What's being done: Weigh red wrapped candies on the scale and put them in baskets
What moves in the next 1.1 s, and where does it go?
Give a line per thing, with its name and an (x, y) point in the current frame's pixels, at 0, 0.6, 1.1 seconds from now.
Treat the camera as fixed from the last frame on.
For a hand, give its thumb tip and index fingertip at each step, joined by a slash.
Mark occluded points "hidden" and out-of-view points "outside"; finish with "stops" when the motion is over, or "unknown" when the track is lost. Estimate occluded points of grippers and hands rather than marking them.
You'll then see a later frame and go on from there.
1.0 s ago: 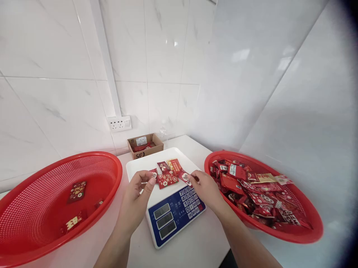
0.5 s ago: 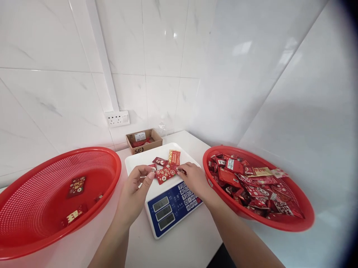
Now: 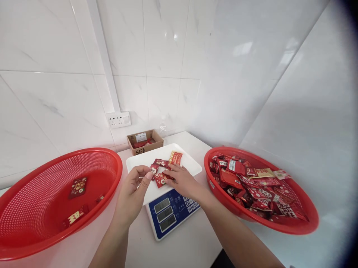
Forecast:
right hand: (164, 179)/(162, 173) (152, 172)/(156, 159) (156, 172)/(154, 165)

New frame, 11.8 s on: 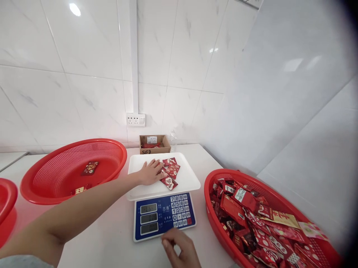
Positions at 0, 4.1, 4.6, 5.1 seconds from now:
dark red packet with white label: (169, 182) (169, 182) (150, 176) (59, 200)
left hand: (164, 175)/(165, 165) (102, 206)/(109, 186) (128, 200)/(132, 189) (125, 205)/(129, 189)
right hand: (166, 233)/(161, 235) (160, 196)/(159, 183) (151, 172)/(146, 170) (144, 177)/(152, 162)

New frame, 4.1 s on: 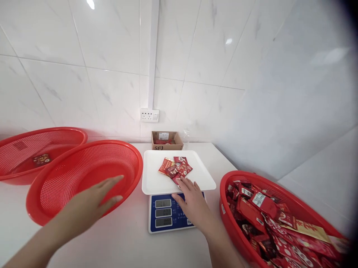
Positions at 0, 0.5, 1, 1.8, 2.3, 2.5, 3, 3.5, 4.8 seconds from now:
red packet with gold circles: (184, 168) (184, 168) (187, 166) (177, 163) (116, 180) stops
red and gold packet: (166, 166) (166, 166) (166, 166) (173, 149) (96, 169) stops
dark red packet with white label: (175, 174) (166, 172) (83, 187) stops
dark red packet with white label: (180, 160) (180, 160) (175, 159) (169, 158) (82, 176) stops
square orange-red snack packet: (252, 214) (252, 214) (252, 214) (252, 214) (252, 214) (252, 214) (252, 214) (259, 198) (252, 201)
left hand: (123, 197)/(127, 178) (148, 193)/(150, 183) (143, 197)/(146, 182) (139, 209)/(147, 190) (139, 210)/(147, 190) (139, 208)/(146, 190) (174, 202)/(177, 181) (178, 204)/(181, 185) (175, 200)/(179, 185)
right hand: (176, 192)/(174, 180) (168, 169)/(162, 165) (159, 172)/(166, 158) (170, 148)/(172, 147) (121, 162)/(124, 153) (157, 174)/(156, 160) (260, 244)/(256, 213) (261, 206)/(262, 199) (257, 251)/(243, 221)

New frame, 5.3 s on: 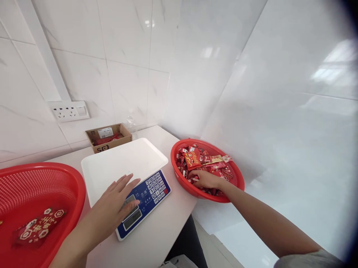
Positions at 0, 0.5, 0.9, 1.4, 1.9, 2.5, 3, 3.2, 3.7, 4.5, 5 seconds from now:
pink-red candy with white lettering: hidden (195, 153) (150, 145) (115, 162) stops
small dark red packet: hidden hidden (152, 163) (110, 179) stops
shiny red and white candy packet: hidden hidden (160, 154) (138, 161) (189, 159) (208, 163) (140, 182) (138, 185) (127, 184) (116, 179) (117, 180)
left hand: (137, 197)/(139, 180) (137, 198)/(140, 180) (137, 201)/(140, 182) (132, 198)/(138, 182) (133, 188)/(133, 174) (137, 188)/(137, 176) (141, 186)/(144, 178) (134, 182)/(141, 177) (132, 181)/(129, 178) (117, 173)/(111, 172) (119, 175)/(113, 173)
right hand: (195, 186)/(187, 180) (199, 157)/(197, 154) (154, 146)/(154, 141) (133, 154)/(135, 152) (179, 158)/(180, 153) (200, 158)/(201, 161) (144, 175)/(136, 163) (143, 177)/(141, 167) (164, 178)/(160, 172) (207, 173)/(206, 171) (198, 174)/(197, 168)

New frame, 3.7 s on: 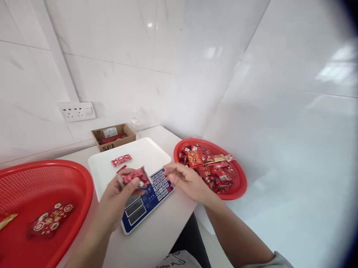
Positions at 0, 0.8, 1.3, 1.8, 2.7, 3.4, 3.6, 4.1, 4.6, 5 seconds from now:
shiny red and white candy packet: (135, 179) (125, 174) (126, 174) (122, 175) (139, 203) (128, 184) (130, 183) stops
red candy with dark lettering: hidden hidden hidden (214, 160) (141, 153) stops
left hand: (140, 176)/(136, 173) (126, 168)/(120, 168) (127, 170)/(122, 169) (126, 170)/(119, 167) (147, 207)/(145, 201) (134, 180)/(132, 179) (135, 177)/(132, 177) stops
right hand: (169, 174)/(165, 169) (210, 172)/(209, 170) (202, 173)/(201, 167) (208, 161)/(210, 160) (145, 148)/(145, 146) (189, 156)/(185, 148) (204, 163)/(201, 159) (207, 176)/(206, 173) (208, 176)/(205, 174) (199, 175)/(201, 174)

